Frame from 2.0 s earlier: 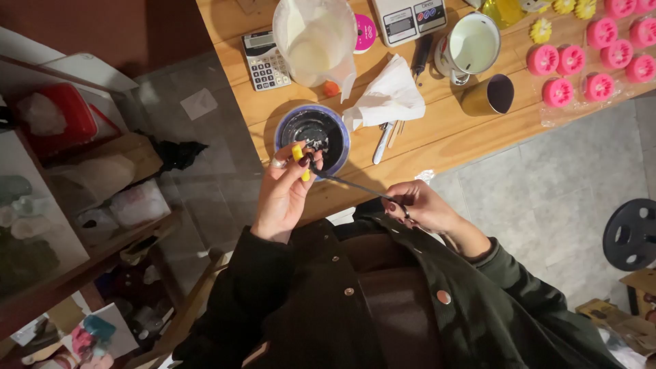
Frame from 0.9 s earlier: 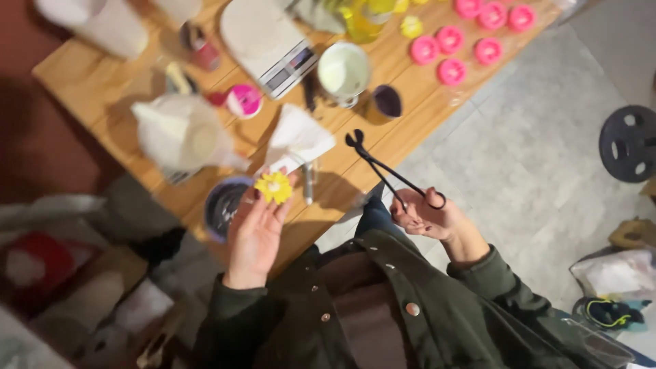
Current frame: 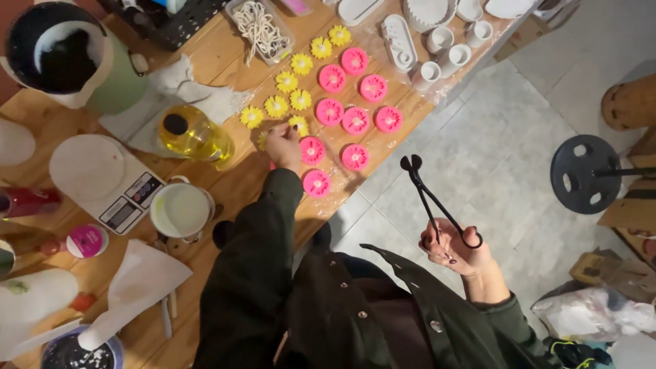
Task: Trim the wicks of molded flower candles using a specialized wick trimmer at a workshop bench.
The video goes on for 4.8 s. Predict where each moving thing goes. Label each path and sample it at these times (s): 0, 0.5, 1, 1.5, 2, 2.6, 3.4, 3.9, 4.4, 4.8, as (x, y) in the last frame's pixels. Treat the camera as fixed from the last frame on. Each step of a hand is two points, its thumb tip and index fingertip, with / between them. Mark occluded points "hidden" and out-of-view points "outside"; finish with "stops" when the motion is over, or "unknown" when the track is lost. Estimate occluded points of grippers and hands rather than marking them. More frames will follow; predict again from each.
black wick trimmer: (433, 201) (425, 200) (401, 168) (218, 261) outside outside outside outside outside outside
yellow flower candle: (298, 126) (287, 115) stops
yellow flower candle: (276, 106) (277, 106) (312, 117) (178, 324) outside outside outside outside stops
left hand: (293, 128)/(288, 125) (290, 115)/(264, 89) (327, 125)/(295, 98) (185, 356)/(134, 321) outside outside outside outside outside outside
right hand: (477, 230)/(433, 241) (470, 227)/(431, 238) (413, 213)/(406, 202) (233, 323)/(236, 296) outside outside outside outside outside outside

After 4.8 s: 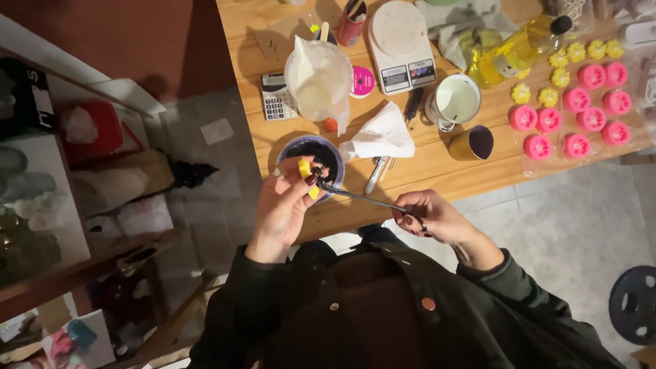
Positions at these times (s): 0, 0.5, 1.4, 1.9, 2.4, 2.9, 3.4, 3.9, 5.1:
black wick trimmer: (369, 200) (371, 203) (372, 197) (369, 198) (374, 187) (535, 214) outside outside (643, 145)
yellow flower candle: (309, 177) (311, 181) (309, 179) (307, 177) (294, 176) (440, 173) (525, 103) (532, 83) (532, 83)
yellow flower candle: (559, 58) (559, 58) (559, 58) (559, 58) (559, 58) (559, 58) (559, 58) (559, 58) (568, 159)
left hand: (308, 180)/(308, 160) (310, 182)/(310, 161) (311, 180)/(311, 164) (307, 178)/(309, 162) (286, 178)/(289, 168) (416, 165)/(427, 159) (521, 92)/(521, 90) (522, 88)/(524, 85) (552, 168)/(551, 156)
right hand: (402, 224)/(401, 223) (405, 226)/(403, 224) (411, 221)/(404, 212) (398, 218)/(401, 221) (412, 194)/(395, 218) (579, 260)/(526, 256) outside/(654, 278) outside (645, 201)/(613, 173)

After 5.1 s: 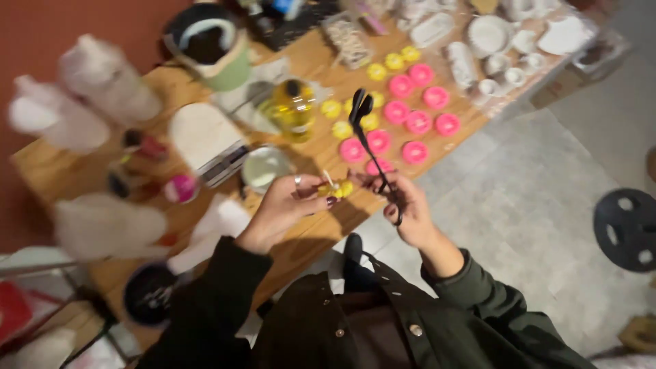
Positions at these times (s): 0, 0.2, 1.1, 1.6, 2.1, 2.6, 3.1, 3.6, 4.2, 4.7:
black wick trimmer: (372, 156) (263, 233) (185, 334) (184, 328) (191, 327) (196, 326) (198, 323) (205, 301) (307, 271) (484, 219)
yellow flower candle: (336, 189) (227, 260) (89, 359) (100, 353) (108, 350) (111, 350) (113, 348) (108, 334) (207, 277) (343, 136)
left hand: (330, 202)/(333, 187) (222, 268)/(228, 246) (96, 358)/(93, 338) (105, 349)/(104, 331) (112, 348)/(112, 329) (115, 346)/(116, 328) (115, 347)/(117, 327) (100, 339)/(114, 314) (191, 280)/(213, 262) (334, 127)/(335, 126)
right hand: (388, 206)/(376, 182) (288, 285)/(277, 258) (210, 350)/(212, 333) (209, 340)/(218, 335) (215, 337)/(228, 334) (219, 337)/(231, 334) (223, 332)/(236, 332) (228, 308)/(234, 320) (343, 317)/(326, 304) (515, 262)/(475, 252)

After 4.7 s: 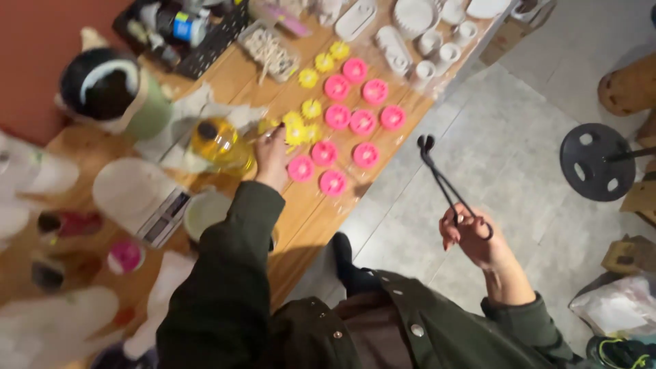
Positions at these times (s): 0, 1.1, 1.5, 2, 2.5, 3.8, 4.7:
black wick trimmer: (447, 187) (446, 177) (415, 140) (212, 294) outside outside outside
yellow flower candle: (295, 133) (286, 104) (283, 92) stops
yellow flower candle: (312, 109) (312, 109) (331, 154) outside outside outside outside
left hand: (282, 126)/(285, 124) (312, 123)/(306, 97) (326, 175)/(324, 137) (172, 356)/(157, 306) outside outside outside
right hand: (484, 223)/(446, 220) (478, 202)/(449, 208) (427, 193)/(404, 176) (243, 356)/(230, 322) outside outside outside

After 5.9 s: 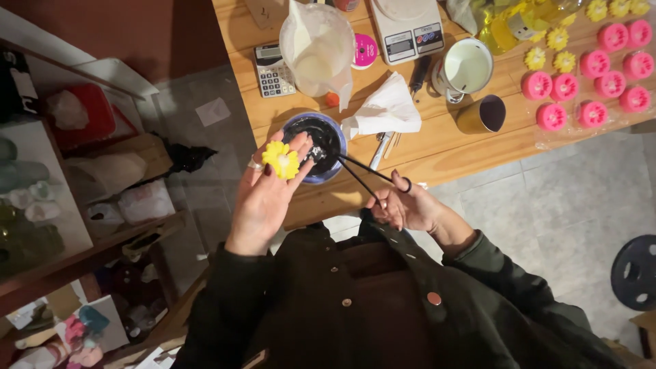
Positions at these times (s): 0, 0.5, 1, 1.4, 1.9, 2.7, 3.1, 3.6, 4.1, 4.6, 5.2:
black wick trimmer: (364, 173) (373, 177) (356, 180) (405, 168) (638, 207) outside outside outside outside (415, 180) (354, 208)
yellow flower candle: (280, 160) (286, 152) (282, 156) (323, 153) (534, 123) (553, 76) (556, 66) (560, 53) (564, 39) stops
yellow flower candle: (597, 10) (597, 10) (597, 10) (597, 10) (597, 10) (597, 10) (597, 10) (606, 48) (646, 88) (355, 156) (274, 197)
left hand: (270, 167)/(280, 135) (275, 155)/(285, 131) (268, 157)/(279, 137) (299, 146)/(335, 134) (519, 116)/(518, 116) (554, 66)/(549, 64) (568, 72)/(562, 48) (600, 63)/(590, 46) (617, 109)/(617, 73) (358, 173)/(348, 129) (289, 212)/(276, 172)
right hand: (395, 172)/(371, 208) (414, 188)/(378, 212) (380, 185)/(365, 206) (443, 194)/(408, 209) outside/(596, 236) outside/(636, 232) outside/(636, 226) outside/(649, 212) outside/(636, 114) (453, 226)/(432, 198) (391, 243)/(379, 214)

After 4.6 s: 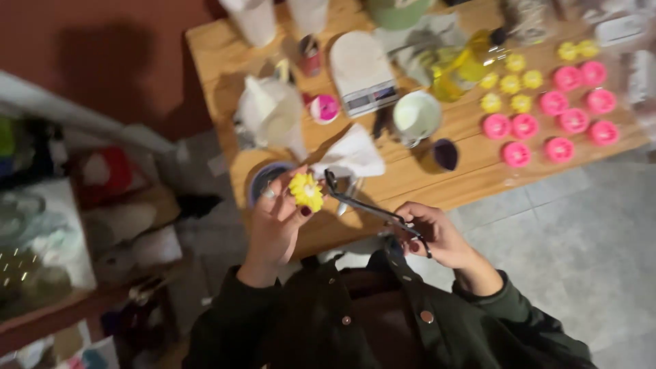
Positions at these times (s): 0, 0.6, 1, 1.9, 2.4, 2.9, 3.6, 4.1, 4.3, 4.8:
black wick trimmer: (373, 209) (322, 239) (314, 235) (317, 228) (316, 227) (320, 229) (321, 234) (318, 235) (318, 234) (323, 234)
yellow flower candle: (305, 192) (213, 239) (215, 243) (219, 232) (220, 233) (220, 231) (219, 239) stops
left hand: (312, 206)/(303, 169) (255, 245)/(242, 210) (261, 249)/(251, 214) (261, 240)/(251, 205) (261, 240)/(253, 206) (259, 241)/(250, 203) (259, 252)/(256, 214) stops
right hand: (408, 249)/(393, 225) (354, 269)/(346, 243) (347, 256)/(343, 249) (351, 245)/(356, 244) (351, 244)/(355, 244) (353, 248)/(361, 246) (356, 246)/(353, 246) (353, 248)/(353, 247) (354, 247)/(355, 248) (356, 253)/(363, 248)

